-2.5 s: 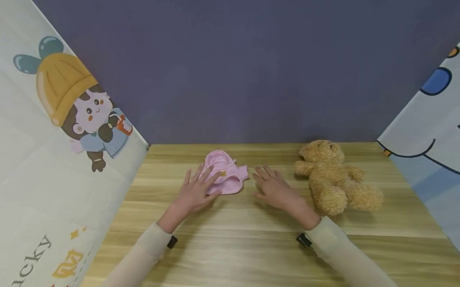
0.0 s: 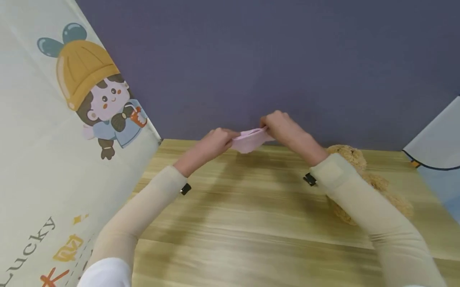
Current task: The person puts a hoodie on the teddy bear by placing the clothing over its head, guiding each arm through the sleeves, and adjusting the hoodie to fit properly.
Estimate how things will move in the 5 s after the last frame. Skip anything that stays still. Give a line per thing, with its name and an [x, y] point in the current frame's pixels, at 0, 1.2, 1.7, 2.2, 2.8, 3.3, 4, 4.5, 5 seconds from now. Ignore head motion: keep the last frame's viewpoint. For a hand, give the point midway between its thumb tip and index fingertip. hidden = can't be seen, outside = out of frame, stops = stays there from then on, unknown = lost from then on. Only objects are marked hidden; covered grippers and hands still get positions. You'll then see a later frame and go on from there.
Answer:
pink toy hoodie: [251, 140] [358, 166] [359, 172] [360, 174] [357, 177] [345, 176] [284, 176] [257, 179] [258, 179]
brown teddy bear: [363, 179] [363, 179] [363, 179] [363, 179] [349, 205] [343, 199] [283, 197] [241, 205] [234, 210]
left hand: [238, 137] [352, 179] [353, 181] [336, 168] [328, 177] [319, 180] [261, 181] [234, 183] [234, 172]
right hand: [265, 129] [392, 178] [384, 192] [398, 180] [388, 190] [373, 188] [304, 189] [278, 192] [287, 184]

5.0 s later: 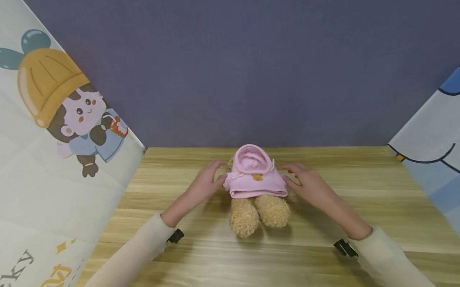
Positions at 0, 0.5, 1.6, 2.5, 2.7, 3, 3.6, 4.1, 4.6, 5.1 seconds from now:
pink toy hoodie: [254, 174] [255, 173] [256, 188] [256, 133] [251, 123] [253, 147] [255, 147] [252, 151] [251, 152] [252, 158]
brown teddy bear: [257, 201] [257, 201] [257, 201] [257, 201] [257, 201] [257, 201] [257, 187] stops
left hand: [229, 171] [248, 194] [249, 204] [240, 130] [242, 125] [246, 149] [247, 155] [248, 170] [247, 171] [245, 173]
right hand: [283, 175] [277, 193] [270, 210] [278, 138] [268, 129] [267, 152] [269, 152] [267, 167] stops

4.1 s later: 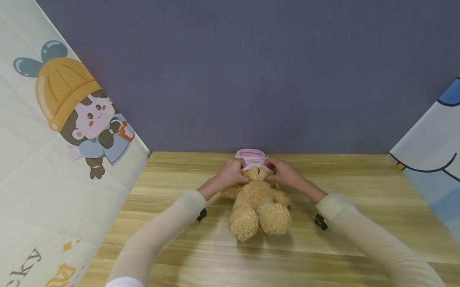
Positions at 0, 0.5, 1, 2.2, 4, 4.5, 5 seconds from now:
brown teddy bear: [257, 199] [257, 195] [257, 196] [254, 194] [264, 194] [267, 196] [262, 192]
left hand: [248, 177] [247, 178] [245, 180] [238, 177] [249, 173] [248, 164] [245, 167]
right hand: [267, 174] [266, 174] [268, 178] [280, 174] [279, 170] unknown

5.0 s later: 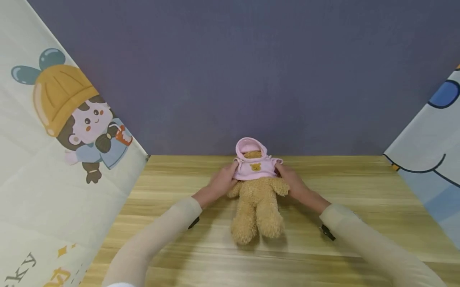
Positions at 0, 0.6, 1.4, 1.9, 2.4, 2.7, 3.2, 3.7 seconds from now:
pink toy hoodie: [254, 163] [255, 163] [259, 169] [257, 170] [266, 178] [264, 172] [268, 170] [269, 171]
brown teddy bear: [257, 196] [257, 191] [265, 193] [264, 195] [269, 202] [268, 199] [273, 194] [270, 194]
left hand: [241, 171] [254, 188] [258, 190] [258, 191] [261, 196] [259, 190] [263, 188] [260, 187]
right hand: [280, 177] [268, 179] [273, 185] [273, 186] [277, 193] [280, 190] [278, 185] [282, 189]

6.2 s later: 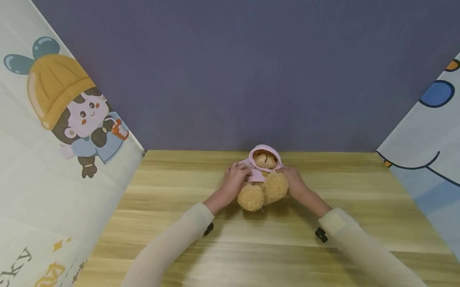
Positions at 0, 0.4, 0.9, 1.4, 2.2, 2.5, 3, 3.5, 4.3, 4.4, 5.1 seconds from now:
pink toy hoodie: [261, 167] [261, 165] [262, 173] [256, 171] [257, 159] [250, 157] [257, 155] [253, 167] [252, 173] [252, 173] [248, 170]
brown teddy bear: [264, 185] [261, 187] [265, 194] [252, 193] [252, 191] [254, 198] [255, 195] [260, 204] [250, 210] [250, 210] [248, 203]
left hand: [254, 177] [252, 181] [254, 188] [243, 186] [248, 181] [259, 179] [251, 183] [242, 167] [246, 173] [246, 172] [242, 168]
right hand: [276, 179] [279, 182] [280, 189] [277, 187] [271, 165] [252, 162] [273, 161] [261, 172] [258, 174] [258, 173] [252, 175]

